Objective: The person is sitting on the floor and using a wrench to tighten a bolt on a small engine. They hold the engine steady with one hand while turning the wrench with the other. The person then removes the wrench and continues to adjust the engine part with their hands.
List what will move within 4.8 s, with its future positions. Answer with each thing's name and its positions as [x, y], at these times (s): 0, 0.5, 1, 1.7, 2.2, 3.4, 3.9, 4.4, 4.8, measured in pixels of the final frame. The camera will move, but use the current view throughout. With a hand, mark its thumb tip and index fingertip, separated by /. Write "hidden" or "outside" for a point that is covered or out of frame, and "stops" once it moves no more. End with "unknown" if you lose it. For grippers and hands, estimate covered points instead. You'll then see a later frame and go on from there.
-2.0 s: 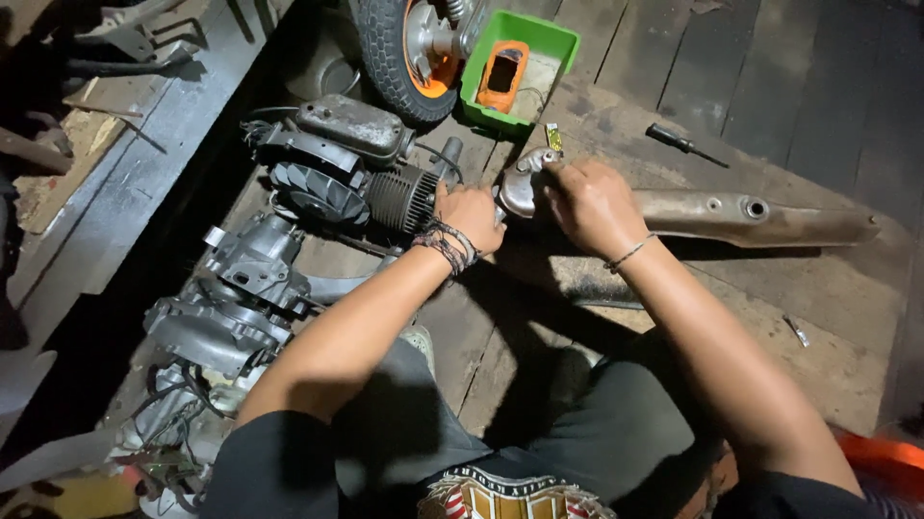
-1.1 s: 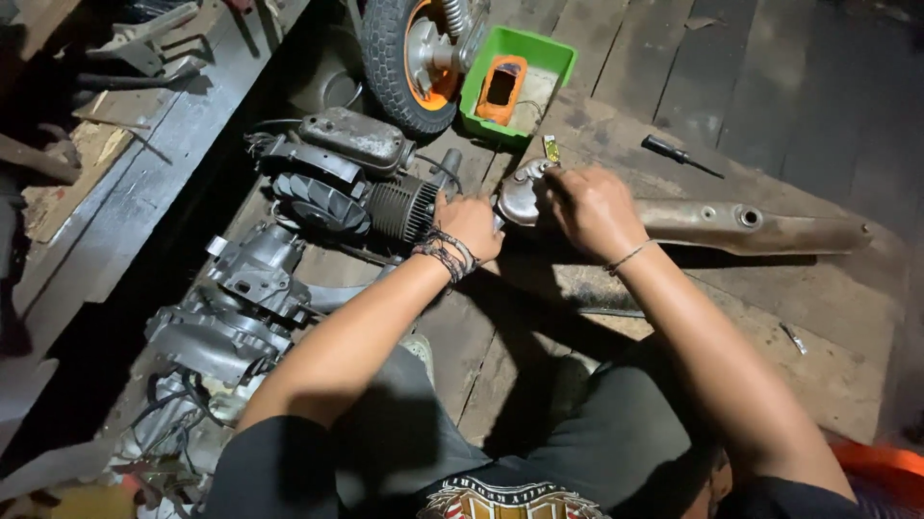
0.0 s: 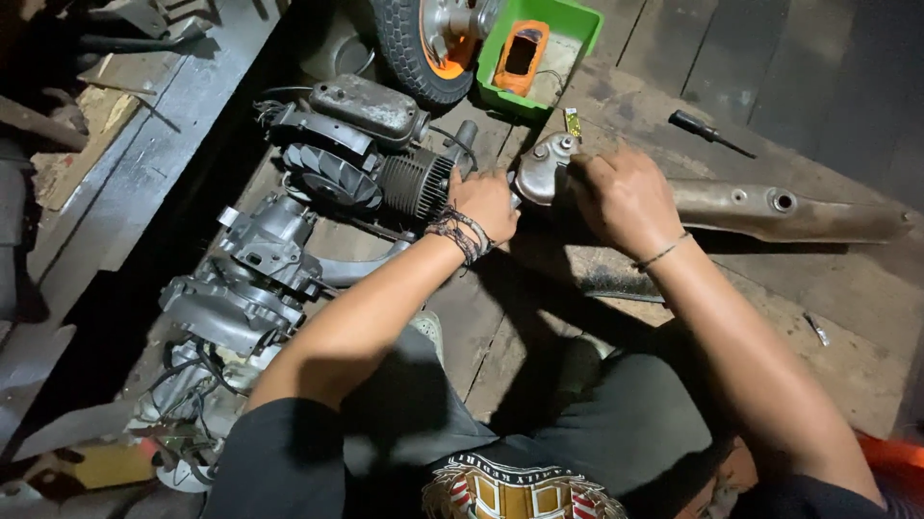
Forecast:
right hand: [571, 185]/[583, 175] [567, 190]/[567, 162] [562, 183]/[568, 165] [563, 188]/[567, 165] [559, 188]/[566, 167] [569, 184]/[569, 156] stops

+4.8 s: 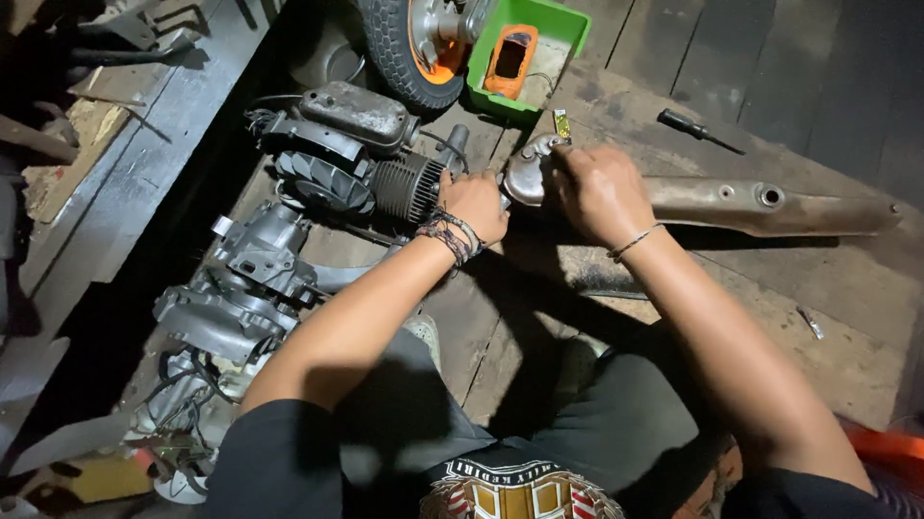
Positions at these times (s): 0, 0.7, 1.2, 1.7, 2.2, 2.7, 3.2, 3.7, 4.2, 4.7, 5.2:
left hand: [505, 211]/[488, 185] [503, 212]/[486, 183] [505, 213]/[488, 183] [504, 212]/[489, 186] [504, 213]/[489, 186] [505, 212]/[488, 186] [505, 211]/[490, 179] [505, 212]/[488, 188] [505, 212]/[488, 153] stops

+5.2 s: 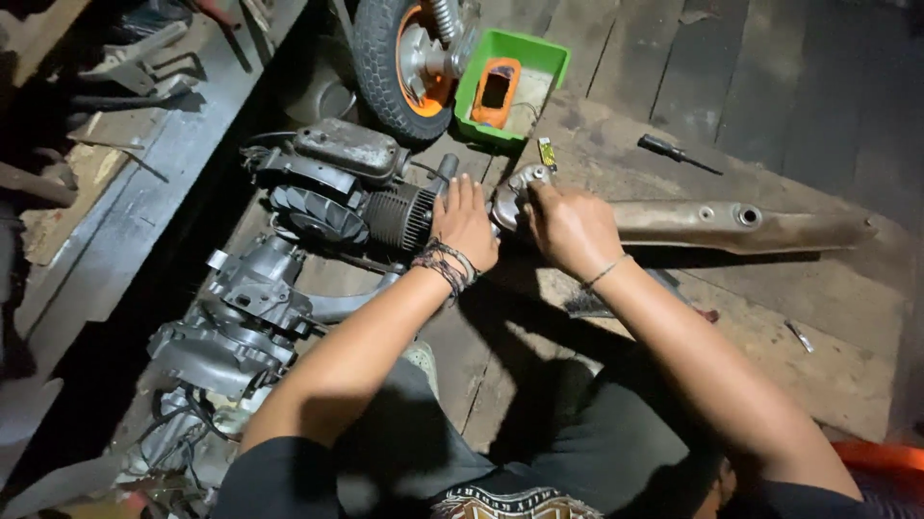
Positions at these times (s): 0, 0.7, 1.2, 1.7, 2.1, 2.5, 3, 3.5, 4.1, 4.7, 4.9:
small dark piece of sandpaper: [525, 199] [537, 195] [538, 196] [542, 189] [538, 193] [534, 192] [528, 196] [530, 197] [536, 192] stops
right hand: [531, 213]/[535, 188] [543, 206]/[542, 190] [546, 202]/[541, 184] [550, 201]/[548, 183] [545, 204]/[546, 185] [542, 209]/[548, 196] [536, 205]/[539, 189] [540, 216]/[535, 191] [548, 203]/[544, 185] [551, 199]/[544, 183] [553, 196]/[546, 180]

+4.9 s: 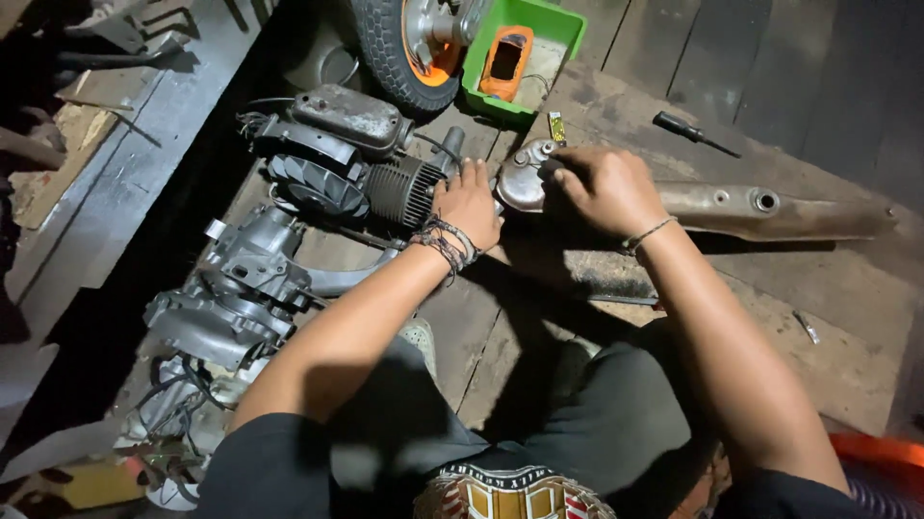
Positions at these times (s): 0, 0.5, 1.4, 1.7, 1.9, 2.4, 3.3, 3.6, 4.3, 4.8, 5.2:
small dark piece of sandpaper: [550, 169] [544, 167] [537, 176] [530, 178] [538, 177] [534, 173] [547, 173] [544, 167] [538, 176] [532, 178] [526, 172]
right hand: [561, 175]/[555, 156] [551, 178]/[549, 161] [541, 189]/[546, 168] [538, 195]/[547, 183] [545, 197]/[550, 171] [542, 190]/[544, 166] [558, 184]/[554, 164] [552, 172]/[547, 159] [544, 192]/[541, 171] [537, 195]/[541, 168] [529, 189]/[537, 166]

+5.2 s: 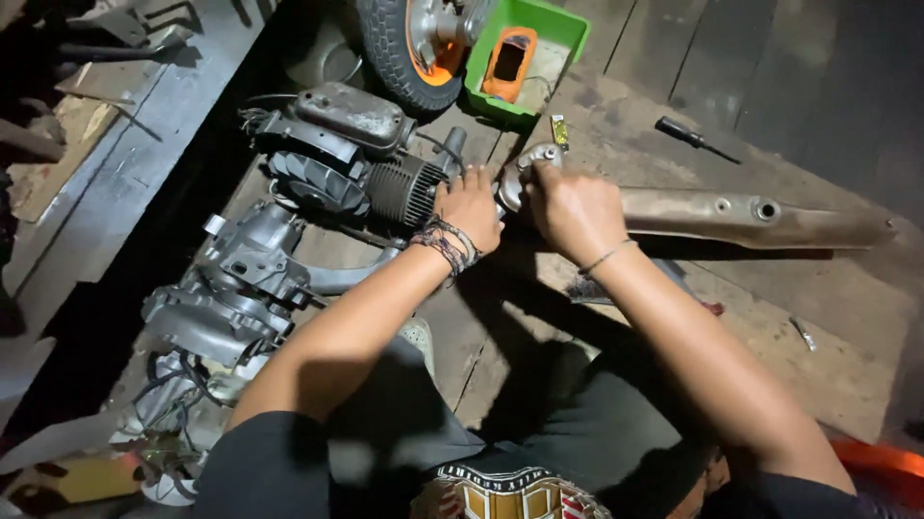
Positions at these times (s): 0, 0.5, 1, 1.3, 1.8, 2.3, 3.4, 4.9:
small dark piece of sandpaper: [528, 176] [533, 176] [540, 176] [537, 176] [538, 175] [544, 176] [546, 167] [530, 170]
right hand: [532, 194]/[540, 171] [536, 190]/[538, 171] [552, 185]/[550, 168] [545, 186]/[543, 168] [545, 190]/[546, 172] [552, 190]/[549, 170] [549, 180]/[556, 163] [536, 181]/[538, 167]

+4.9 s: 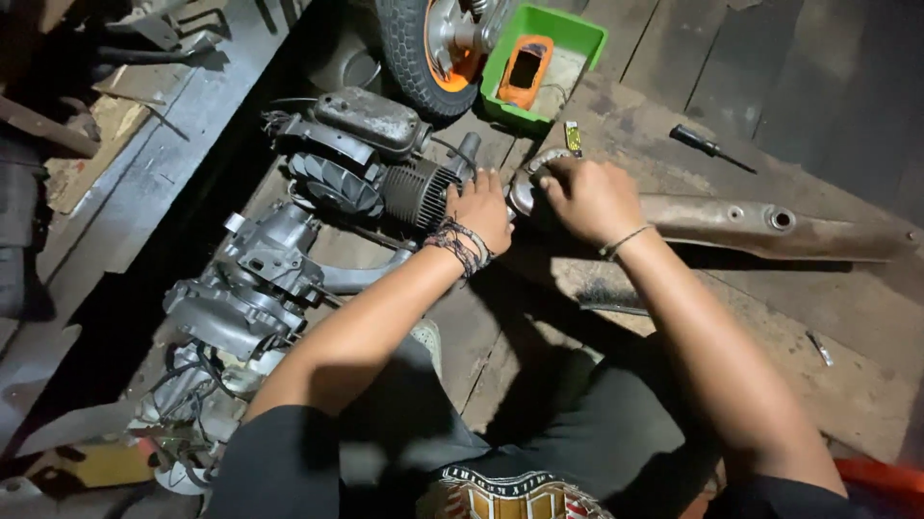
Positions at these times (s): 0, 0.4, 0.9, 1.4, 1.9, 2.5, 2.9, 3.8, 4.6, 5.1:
small dark piece of sandpaper: [541, 173] [563, 180] [559, 183] [558, 178] [552, 183] [557, 184] [557, 182] [543, 179] [531, 188] [547, 182]
right hand: [547, 184]/[549, 171] [567, 187]/[566, 175] [563, 190]/[565, 177] [564, 189]/[563, 174] [552, 196]/[553, 181] [553, 196]/[559, 181] [563, 197]/[565, 180] [546, 195]/[553, 175] [534, 206]/[538, 182] [548, 201]/[554, 174]

